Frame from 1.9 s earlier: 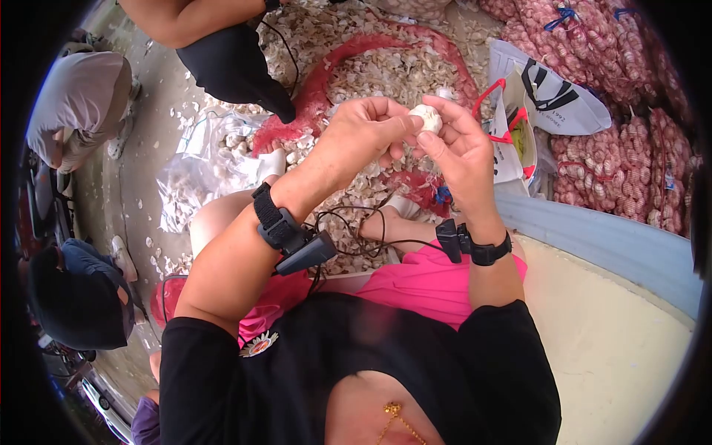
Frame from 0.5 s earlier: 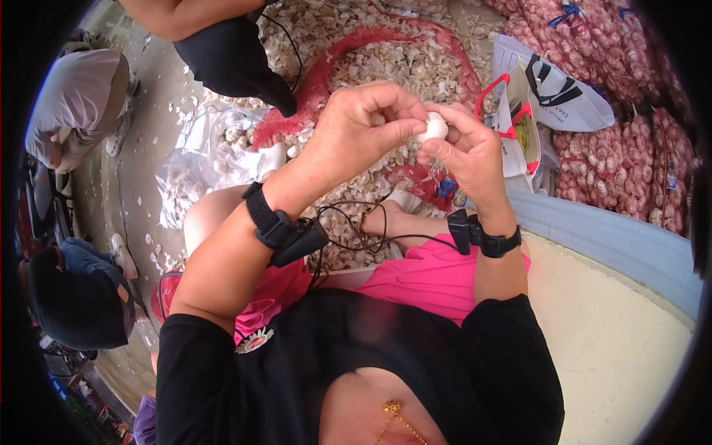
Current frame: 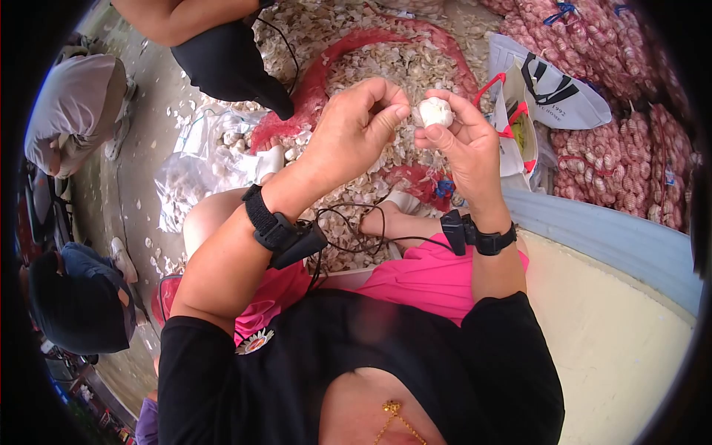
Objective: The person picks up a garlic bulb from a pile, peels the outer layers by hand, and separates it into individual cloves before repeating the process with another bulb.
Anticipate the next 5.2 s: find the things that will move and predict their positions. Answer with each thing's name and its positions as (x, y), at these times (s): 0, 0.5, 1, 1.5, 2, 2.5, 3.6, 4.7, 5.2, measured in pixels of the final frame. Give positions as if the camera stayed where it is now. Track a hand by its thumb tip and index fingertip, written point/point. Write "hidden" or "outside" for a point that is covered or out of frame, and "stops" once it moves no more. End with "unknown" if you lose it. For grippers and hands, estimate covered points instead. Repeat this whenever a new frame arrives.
white garlic bulb: (435, 113) (427, 116) (425, 120) (416, 128) (418, 129) (418, 126) (420, 112) (377, 93) (397, 99)
left hand: (405, 109)/(398, 110) (416, 124)/(408, 113) (407, 115)/(401, 107) (409, 133)/(398, 132) (410, 131)/(403, 129) (403, 120)/(400, 121) (406, 111)/(403, 110) (347, 87)/(344, 91) (374, 98)/(372, 101)
right hand: (427, 126)/(428, 94) (423, 130)/(430, 97) (422, 134)/(419, 100) (418, 141)/(407, 113) (418, 139)/(409, 111) (431, 133)/(410, 110) (434, 124)/(418, 91) (386, 108)/(370, 73) (418, 107)/(384, 78)

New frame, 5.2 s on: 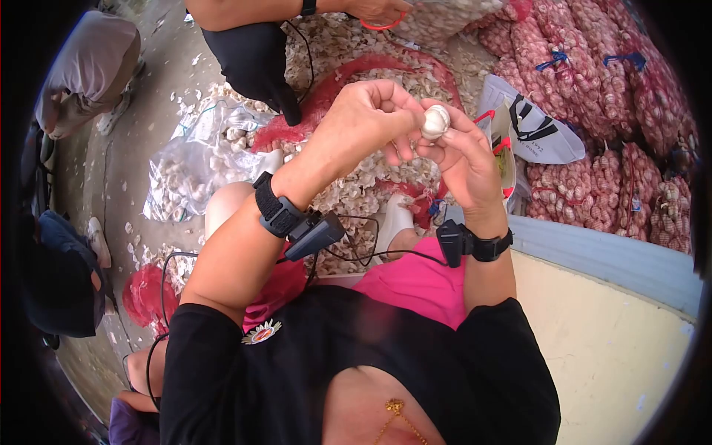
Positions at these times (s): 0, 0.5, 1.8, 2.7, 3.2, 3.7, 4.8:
white garlic bulb: (435, 121) (437, 119) (435, 143) (456, 126) (442, 135) (445, 130) (435, 133)
left hand: (424, 117)/(418, 119) (425, 121)/(422, 113) (426, 149)/(416, 140) (415, 151)/(408, 140) (430, 140)/(441, 127) (428, 136)/(435, 123) (424, 130)/(418, 128)
right hand: (447, 129)/(424, 104) (455, 123)/(431, 107) (456, 122)/(425, 139) (476, 112)/(446, 110) (456, 117)/(438, 125) (467, 118)/(436, 113) (444, 131)/(435, 114)

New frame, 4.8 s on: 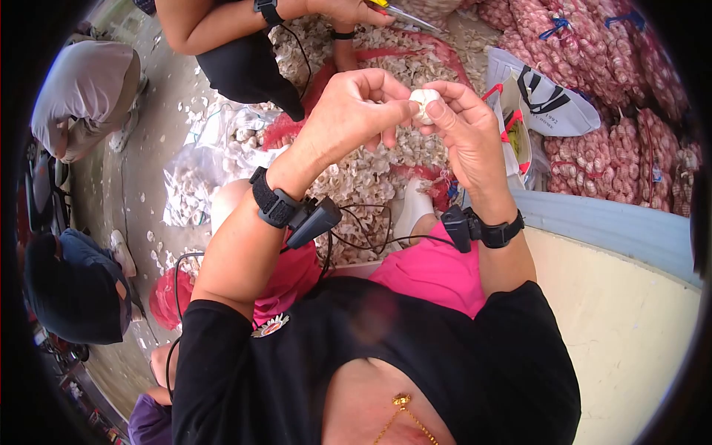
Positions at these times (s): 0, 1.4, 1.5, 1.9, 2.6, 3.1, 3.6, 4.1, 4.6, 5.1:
left hand: (411, 103)/(407, 103) (406, 101)/(406, 105) (410, 97)/(409, 102) (407, 98)/(403, 101) (405, 105)/(403, 108) (408, 108)/(402, 113) (422, 117)/(423, 94) (409, 107)/(402, 97) (415, 113)/(410, 100) (416, 106)/(409, 101)
right hand: (433, 102)/(423, 86) (439, 96)/(417, 93) (442, 94)/(421, 91) (431, 99)/(421, 92) (436, 99)/(418, 88) (434, 98)/(414, 88) (451, 84)/(425, 87) (447, 86)/(411, 87) (450, 82)/(414, 95) (449, 82)/(416, 101)

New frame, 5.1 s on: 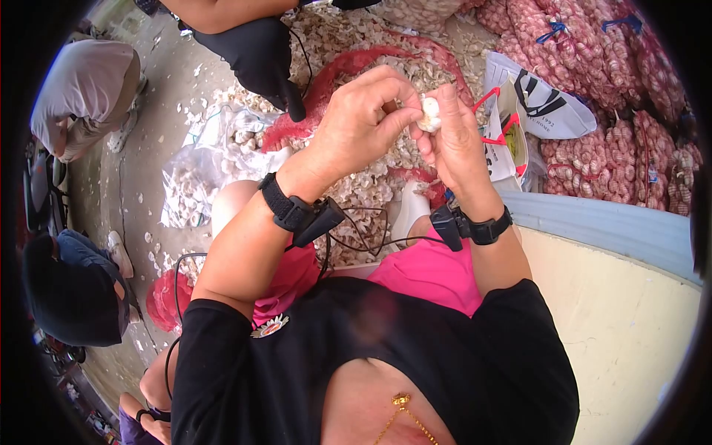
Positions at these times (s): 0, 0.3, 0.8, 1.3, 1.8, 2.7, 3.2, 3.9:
white garlic bulb: (429, 115) (420, 101) (407, 104) (402, 90) (405, 91) (402, 91) (402, 91) (407, 101)
white garlic bulb: hidden hidden (393, 139) (384, 130) (385, 129) (381, 128) stops
left hand: (418, 109)/(410, 104) (407, 85)/(404, 92) (401, 77)/(420, 102) (393, 69)/(411, 92) (393, 67)/(417, 94) (391, 65)/(415, 94) (389, 64)/(417, 96) (390, 70)/(417, 110)
right hand: (449, 85)/(417, 105) (445, 85)/(414, 86) (415, 85)/(398, 80) (421, 92)/(419, 79) (426, 96)/(423, 84) (423, 91)/(421, 79) (430, 87)/(426, 75) (421, 101)/(403, 83)

